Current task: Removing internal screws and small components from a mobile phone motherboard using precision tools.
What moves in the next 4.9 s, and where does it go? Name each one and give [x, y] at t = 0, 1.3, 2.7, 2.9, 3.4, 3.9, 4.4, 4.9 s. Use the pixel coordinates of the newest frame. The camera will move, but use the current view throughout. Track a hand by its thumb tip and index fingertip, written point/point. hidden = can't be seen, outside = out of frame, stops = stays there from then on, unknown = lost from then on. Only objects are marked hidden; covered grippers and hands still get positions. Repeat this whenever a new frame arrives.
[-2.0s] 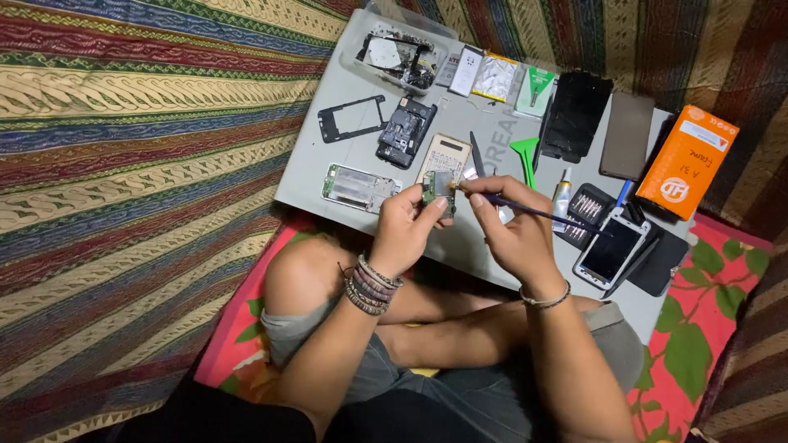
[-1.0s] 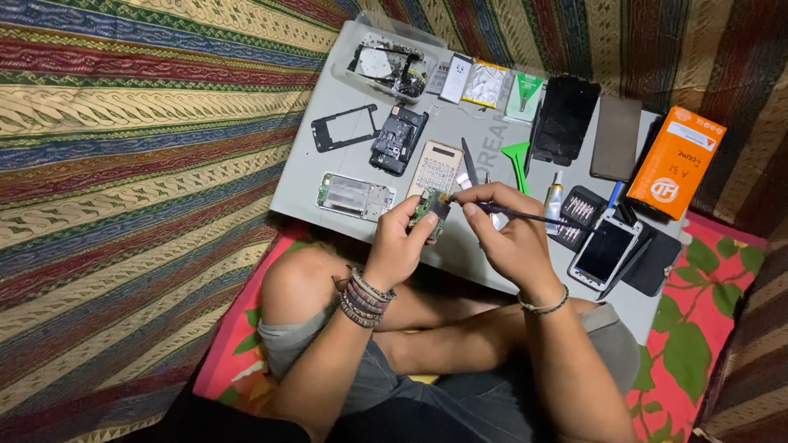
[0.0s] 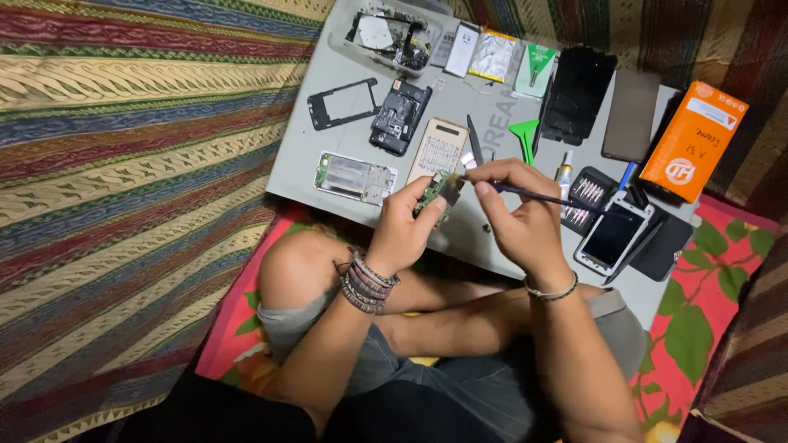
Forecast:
green phone motherboard: [441, 194] [447, 200] [442, 195] [441, 198] [441, 201] [443, 209] stops
thin dark blue brush: [531, 194] [532, 196] [535, 196] [526, 205] [535, 190] [528, 200] [518, 208] [522, 215]
left hand: [438, 198]/[451, 200] [444, 206]/[456, 208] [435, 204]/[450, 202] [440, 206]/[452, 208] [436, 207]/[451, 205] [438, 212]/[452, 213] [443, 194]/[446, 225] [448, 201]/[450, 212]
right hand: [477, 181]/[471, 178] [478, 188]/[473, 185] [484, 184]/[478, 182] [469, 196]/[464, 195] [487, 181]/[479, 177] [474, 194]/[470, 190] [455, 196]/[450, 190] [453, 202]/[450, 194]

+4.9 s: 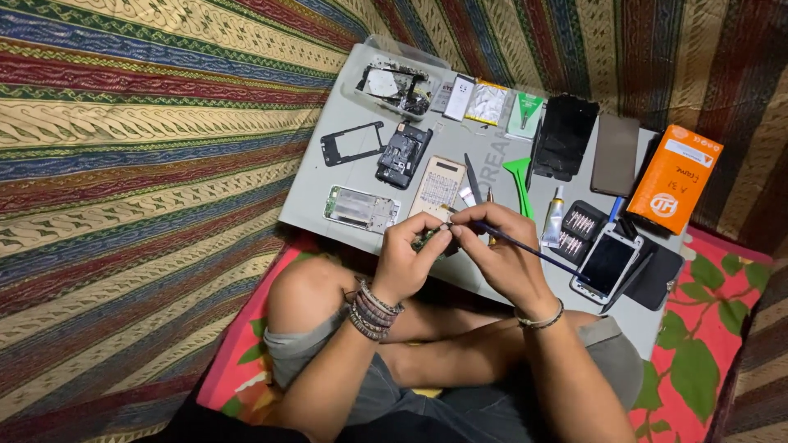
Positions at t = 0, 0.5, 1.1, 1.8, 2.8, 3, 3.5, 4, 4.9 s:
green phone motherboard: [438, 241] [441, 228] [428, 222] [432, 210] [436, 208] [437, 211] [440, 210] [437, 206] [433, 199]
thin dark blue brush: [517, 244] [525, 236] [517, 239] [509, 241] [500, 251] [509, 248] [502, 261] [514, 255] [511, 256]
left hand: [448, 230]/[450, 240] [445, 230]/[443, 228] [433, 215]/[433, 220] [434, 225]/[435, 210] [417, 211]/[436, 202] [417, 213]/[437, 204] [427, 219]/[439, 203] [425, 219]/[434, 201] [427, 217]/[432, 197]
right hand: [452, 231]/[450, 224] [477, 209]/[459, 206] [471, 217]/[456, 215] [461, 216]/[448, 207] [455, 223]/[439, 216] [460, 218]/[443, 214] [452, 227]/[436, 220] [456, 229]/[442, 224] [454, 233]/[441, 227]

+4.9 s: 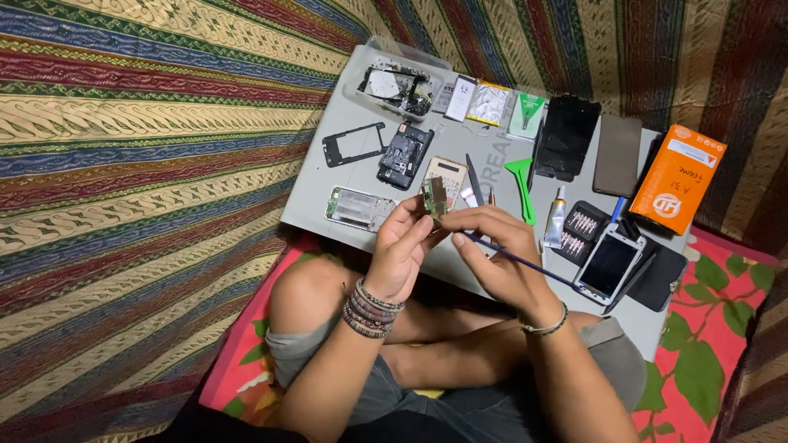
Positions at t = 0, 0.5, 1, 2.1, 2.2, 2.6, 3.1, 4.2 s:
left hand: [428, 217]/[433, 197] [421, 211]/[424, 192] [418, 212]/[421, 191] [421, 218]/[426, 197] [425, 221]/[429, 202] [423, 219]/[428, 200] [411, 211]/[419, 193] [409, 217]/[419, 200]

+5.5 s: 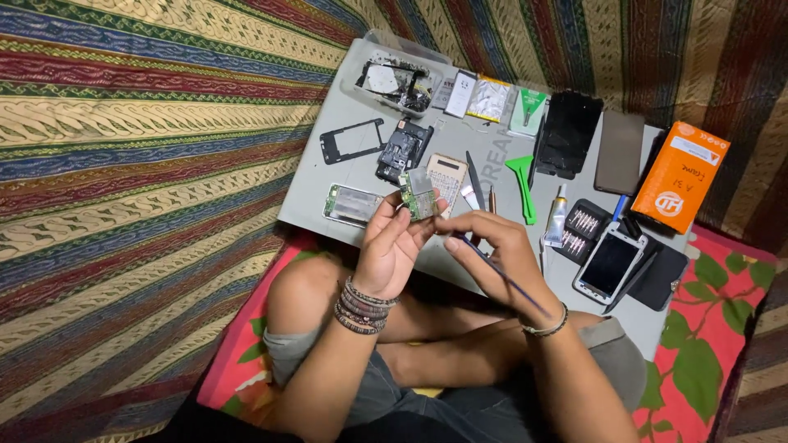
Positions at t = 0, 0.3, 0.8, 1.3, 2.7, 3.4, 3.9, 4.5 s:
green phone motherboard: [419, 194] [425, 196] [429, 196] [434, 203] [433, 220] stops
thin dark blue brush: [497, 269] [496, 266] [509, 263] [513, 266] [523, 248] [523, 253] [527, 247] [525, 243]
left hand: [404, 208]/[412, 189] [411, 210]/[420, 191] [415, 210]/[422, 194] [420, 216]/[426, 205] [409, 223]/[428, 209] stops
right hand: [446, 240]/[438, 230] [449, 236]/[433, 226] [468, 227]/[439, 238] [465, 233]/[438, 244] [480, 215]/[458, 221] [477, 218]/[457, 224] [484, 217]/[469, 222] [487, 213]/[467, 220]

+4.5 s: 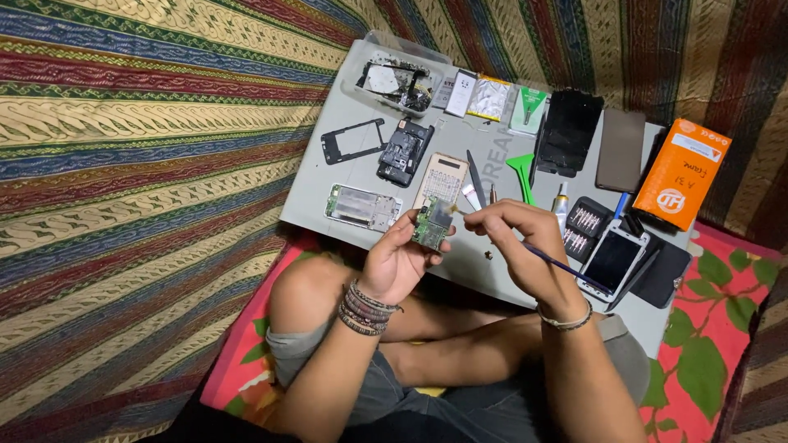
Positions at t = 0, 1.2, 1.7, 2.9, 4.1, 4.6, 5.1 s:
green phone motherboard: [433, 224] [441, 235] [442, 224] [425, 204] stops
thin dark blue brush: [524, 244] [528, 241] [516, 260] [506, 263] [504, 264] [518, 255] [513, 242]
left hand: [408, 223]/[428, 210] [418, 234]/[436, 225] [424, 232]/[434, 217] [420, 223]/[419, 198] [418, 223]/[419, 198] stops
right hand: [487, 214]/[466, 221] [487, 208]/[468, 215] [465, 224]/[447, 230] [450, 237]/[442, 237] [451, 240]/[444, 230] [462, 246]/[448, 247] [459, 222]/[442, 215]

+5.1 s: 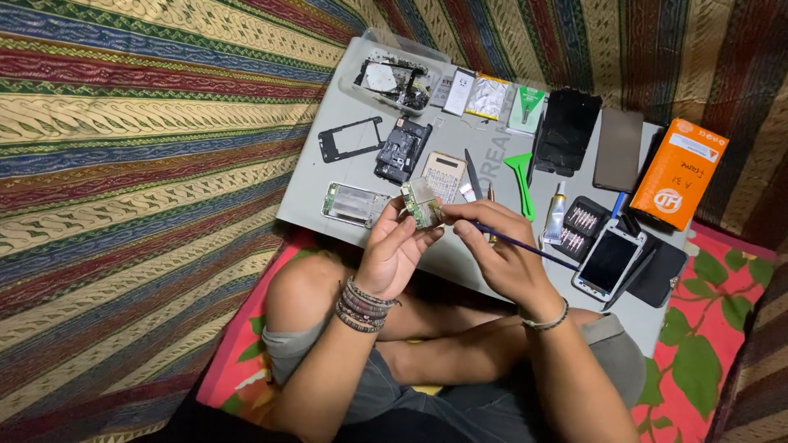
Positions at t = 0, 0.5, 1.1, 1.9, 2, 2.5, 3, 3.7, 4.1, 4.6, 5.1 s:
green phone motherboard: [422, 203] [425, 201] [429, 203] [429, 204] [429, 204] [429, 205] [433, 206] [438, 210] [439, 211] [438, 206] [432, 200]
thin dark blue brush: [511, 240] [508, 220] [513, 229] [509, 228] [509, 233] [510, 230] [517, 238] [519, 236] [511, 227] stops
left hand: [409, 218]/[414, 196] [413, 214]/[414, 196] [418, 216]/[418, 197] [414, 217]/[418, 198] [416, 218]/[418, 200] [417, 217]/[419, 200] [421, 218]/[421, 200] [420, 220]/[428, 208] [427, 221]/[433, 208] [426, 217]/[431, 205] [421, 212]/[426, 198]
right hand: [457, 219]/[439, 212] [462, 214]/[450, 224] [457, 222]/[447, 218] [464, 216]/[449, 210] [462, 214]/[443, 209] [466, 216]/[446, 219] [467, 213]/[453, 189] [468, 212]/[453, 189] [455, 218]/[440, 204] [463, 210]/[450, 199] [454, 222]/[441, 215]

